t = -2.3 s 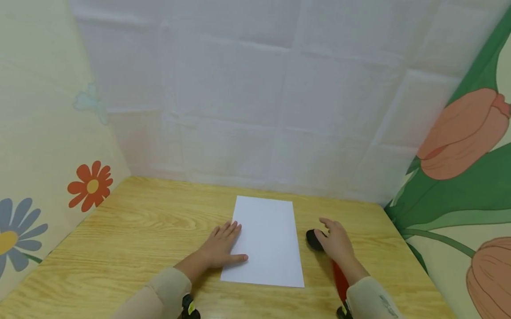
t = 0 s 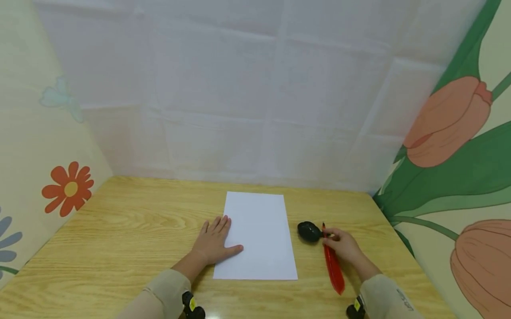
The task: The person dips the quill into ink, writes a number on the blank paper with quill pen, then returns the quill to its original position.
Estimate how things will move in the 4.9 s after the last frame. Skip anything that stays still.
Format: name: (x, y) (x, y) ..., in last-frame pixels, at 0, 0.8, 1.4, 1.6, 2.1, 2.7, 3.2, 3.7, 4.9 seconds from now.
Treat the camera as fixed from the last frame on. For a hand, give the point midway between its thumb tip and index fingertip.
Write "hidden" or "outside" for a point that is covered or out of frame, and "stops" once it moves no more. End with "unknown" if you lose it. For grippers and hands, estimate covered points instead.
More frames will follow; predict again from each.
red feather quill pen: (331, 259) (332, 257) (329, 252) (320, 246) (322, 244) (334, 209) (342, 205) (346, 213) (336, 218)
right hand: (314, 236) (317, 230) (317, 223) (317, 218) (318, 218) (313, 217) (310, 220) (309, 219) (305, 228)

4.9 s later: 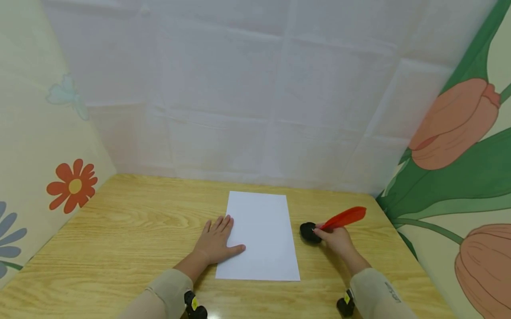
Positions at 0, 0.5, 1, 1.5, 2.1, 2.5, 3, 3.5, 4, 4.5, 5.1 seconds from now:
red feather quill pen: (339, 220) (341, 217) (322, 209) (306, 206) (295, 201) (295, 201) (293, 200) (292, 202) stops
right hand: (307, 228) (304, 221) (286, 211) (272, 208) (263, 205) stops

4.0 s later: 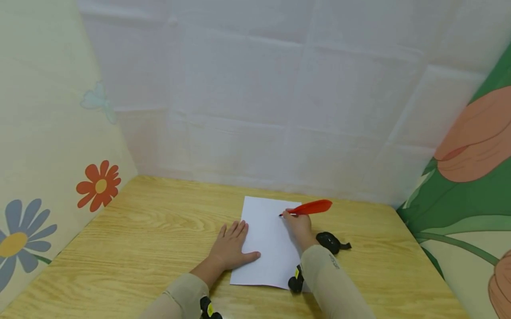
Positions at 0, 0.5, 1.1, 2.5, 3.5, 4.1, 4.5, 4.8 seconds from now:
right hand: (277, 212) (277, 213) (275, 213) (272, 213) (270, 213) stops

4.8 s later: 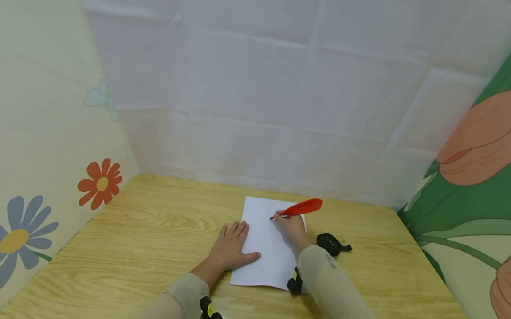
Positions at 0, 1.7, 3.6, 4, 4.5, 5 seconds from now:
right hand: (267, 215) (264, 217) (261, 221) (260, 222) stops

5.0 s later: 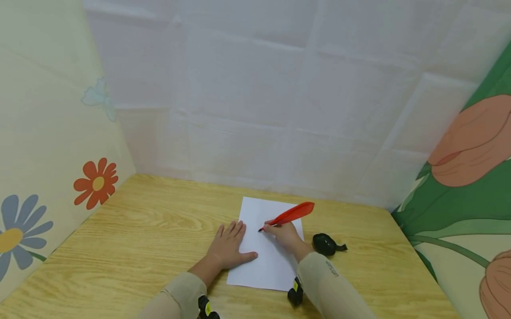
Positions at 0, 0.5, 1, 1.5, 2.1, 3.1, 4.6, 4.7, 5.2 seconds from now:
red feather quill pen: (287, 216) (287, 218) (287, 219) (287, 221) (287, 223) (286, 227) (288, 232) stops
right hand: (255, 225) (255, 227) (254, 229) (254, 231) (253, 233) (253, 238) (255, 245) stops

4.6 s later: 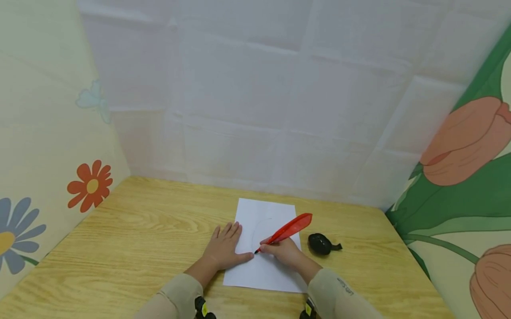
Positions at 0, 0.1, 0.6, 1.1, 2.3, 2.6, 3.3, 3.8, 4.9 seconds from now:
red feather quill pen: (284, 232) (284, 232) (286, 235) (288, 237) (293, 240) (294, 240) (299, 241) (302, 239) (309, 236)
right hand: (251, 246) (251, 246) (252, 249) (254, 252) (258, 255) (260, 254) (264, 254) (268, 254) (276, 248)

